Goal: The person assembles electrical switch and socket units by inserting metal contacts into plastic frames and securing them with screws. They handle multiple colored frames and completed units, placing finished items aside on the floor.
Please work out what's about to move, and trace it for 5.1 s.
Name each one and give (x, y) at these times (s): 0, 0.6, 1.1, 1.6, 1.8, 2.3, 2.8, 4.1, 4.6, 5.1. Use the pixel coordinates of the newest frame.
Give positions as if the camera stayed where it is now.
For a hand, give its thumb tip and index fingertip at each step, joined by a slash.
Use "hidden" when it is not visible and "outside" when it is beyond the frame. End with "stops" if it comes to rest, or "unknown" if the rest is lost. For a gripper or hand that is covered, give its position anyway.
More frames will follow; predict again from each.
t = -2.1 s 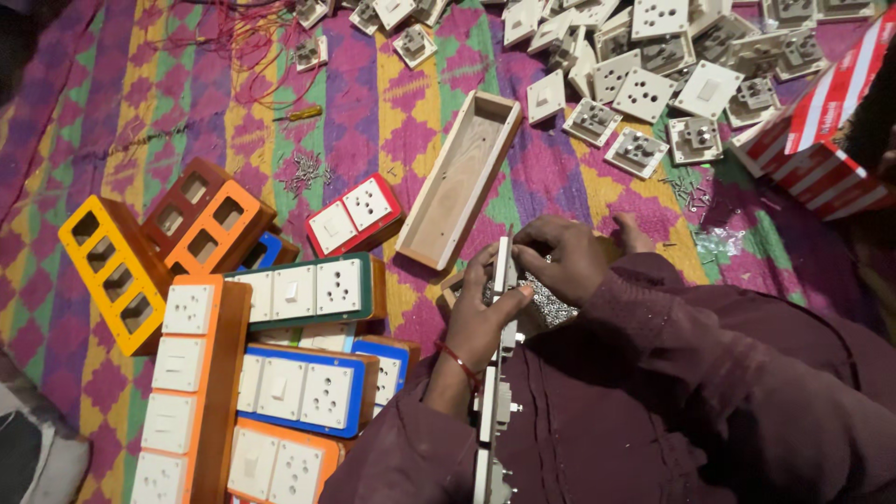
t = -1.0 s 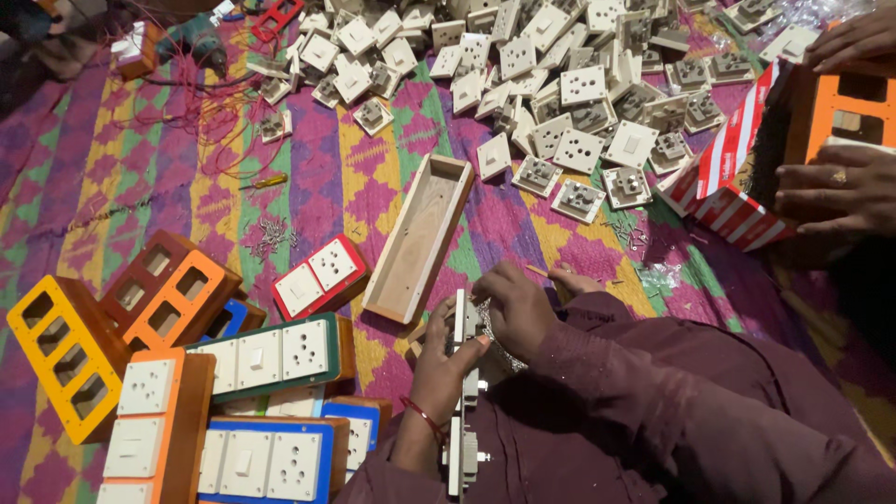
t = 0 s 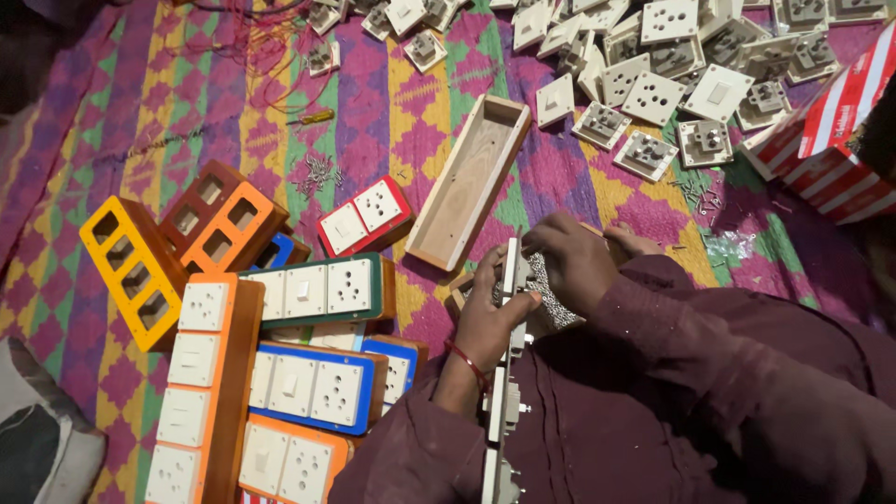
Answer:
green switchboard panel with white switches and sockets: (503, 375) (510, 361) (521, 328) (488, 282) (487, 276) (496, 328) (501, 336) stops
left hand: (536, 300)/(509, 249) (539, 304)/(511, 247) (559, 311)/(519, 236) (515, 281)/(483, 237) (510, 285)/(476, 236) (514, 298)/(488, 259) (521, 298)/(494, 255) (519, 298)/(500, 249) stops
right hand: (545, 254)/(529, 249) (535, 228)/(529, 223) (543, 211)/(524, 220) (534, 288)/(528, 274) (540, 288)/(536, 281) (532, 253)/(528, 244) (535, 246)/(536, 236) (522, 250)/(522, 245) (527, 248)/(526, 240) (545, 291)/(529, 280)

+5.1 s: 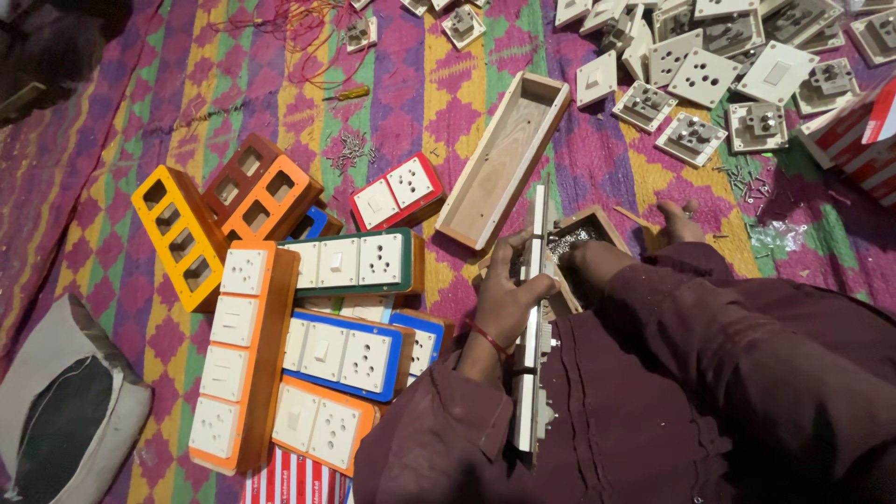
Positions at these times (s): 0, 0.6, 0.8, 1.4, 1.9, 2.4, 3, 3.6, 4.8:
right hand: (578, 276)/(561, 265) (564, 226)/(567, 224) (556, 231)/(556, 228) (554, 240)/(553, 233) (556, 234)/(556, 229) (556, 234)/(553, 228) (562, 249)/(553, 229) (573, 245)/(556, 221) (562, 202)/(551, 187)

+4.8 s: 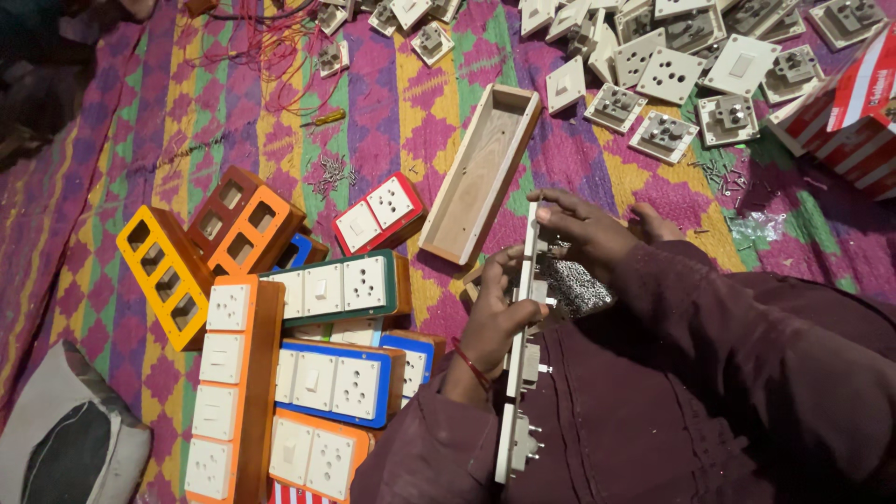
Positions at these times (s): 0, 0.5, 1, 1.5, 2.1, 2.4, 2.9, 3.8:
green switchboard panel with white switches and sockets: (522, 339) (502, 342) (496, 344) (492, 342) (498, 347) stops
left hand: (539, 306)/(523, 245) (504, 287)/(501, 234) (486, 273)/(500, 232) (477, 280)/(499, 232) (486, 282)/(507, 233) (485, 281)/(504, 232) (486, 281)/(507, 234) (494, 277)/(512, 229)
right hand: (542, 212)/(532, 198) (571, 274)/(550, 256) (569, 281)/(555, 277) (567, 286)/(555, 284) (530, 222)/(535, 226) (530, 227)/(527, 232) (534, 232)/(531, 234) (548, 247)/(540, 233)

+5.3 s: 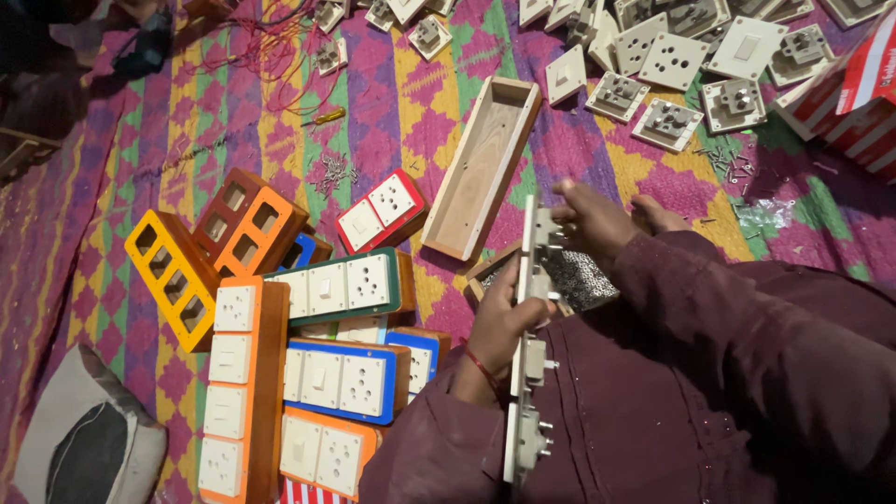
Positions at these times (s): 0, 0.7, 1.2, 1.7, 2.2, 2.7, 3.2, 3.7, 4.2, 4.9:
green switchboard panel with white switches and sockets: (526, 337) (502, 329) (503, 329) (505, 327) (505, 329) (507, 331) stops
left hand: (543, 303)/(545, 256) (508, 281)/(513, 253) (512, 281)/(515, 254) (515, 277)/(514, 256) (514, 280)/(517, 257) (515, 281)/(521, 259) (514, 281)/(520, 257) (517, 279)/(521, 257) (517, 279)/(522, 258) (522, 281)/(532, 260)
right hand: (561, 192)/(554, 207) (552, 254)/(549, 254) (537, 256)/(534, 250) (564, 284)/(550, 272) (535, 261)/(538, 261) (533, 260)/(536, 254) (535, 261)/(536, 255) (562, 283)/(557, 279) (538, 254)/(537, 256) (541, 254)/(538, 256)

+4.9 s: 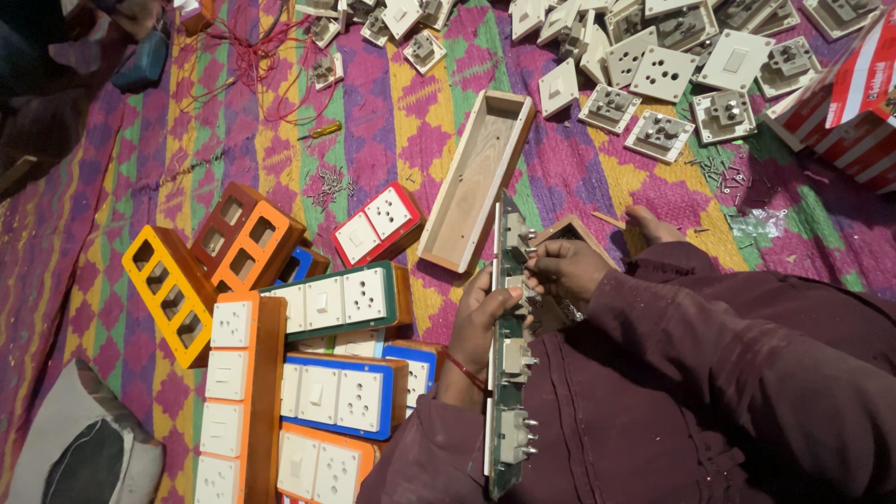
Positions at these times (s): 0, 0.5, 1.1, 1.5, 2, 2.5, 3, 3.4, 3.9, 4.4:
green switchboard panel with white switches and sockets: (505, 340) (505, 337) (505, 339) (510, 335) (515, 331) (498, 268) (497, 256) stops
left hand: (515, 290)/(524, 268) (513, 284)/(514, 261) (509, 288)/(501, 260) (517, 289)/(498, 255) (515, 281)/(505, 260) (502, 270)/(485, 246) stops
right hand: (533, 262)/(531, 263) (538, 268)/(532, 262) (537, 266)/(531, 261) (528, 256)/(523, 250) (523, 257)/(517, 250) (514, 252)/(512, 250) (519, 252)/(518, 245) (525, 251)/(514, 244) (521, 265)/(511, 244) (524, 267)/(512, 243)

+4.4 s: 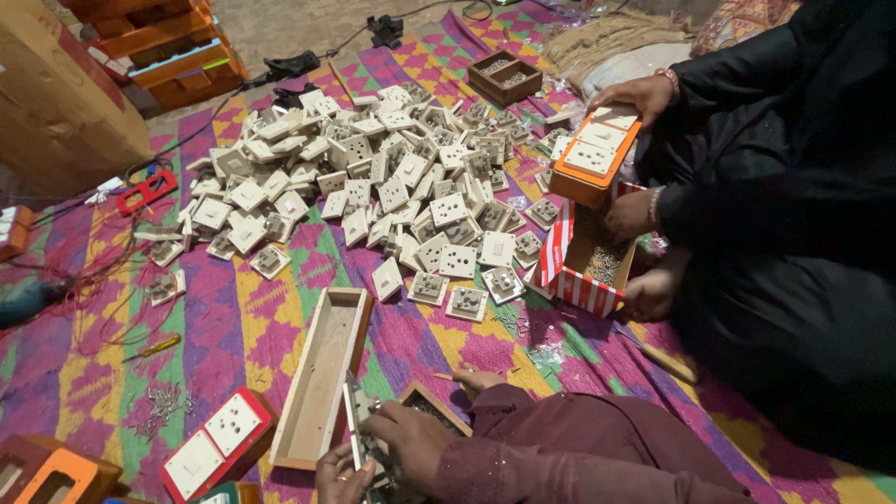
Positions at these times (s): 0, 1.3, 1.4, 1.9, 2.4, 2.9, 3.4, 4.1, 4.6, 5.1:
green switchboard panel with white switches and sockets: (365, 454) (362, 473) (361, 476) (355, 472) (353, 473) (361, 476) stops
left hand: (368, 464)/(349, 443) (363, 491)/(348, 427) (357, 489)/(345, 427) (348, 502)/(342, 425) (345, 495)/(343, 432) (352, 502)/(347, 427) stops
right hand: (385, 461)/(370, 439) (425, 465)/(419, 466) (424, 467)/(417, 470) (422, 465)/(406, 462) (419, 451)/(415, 452) (378, 420)/(375, 421) (376, 423)/(371, 423) (391, 427)/(381, 425) (387, 435)/(377, 433) (382, 439)/(376, 435)

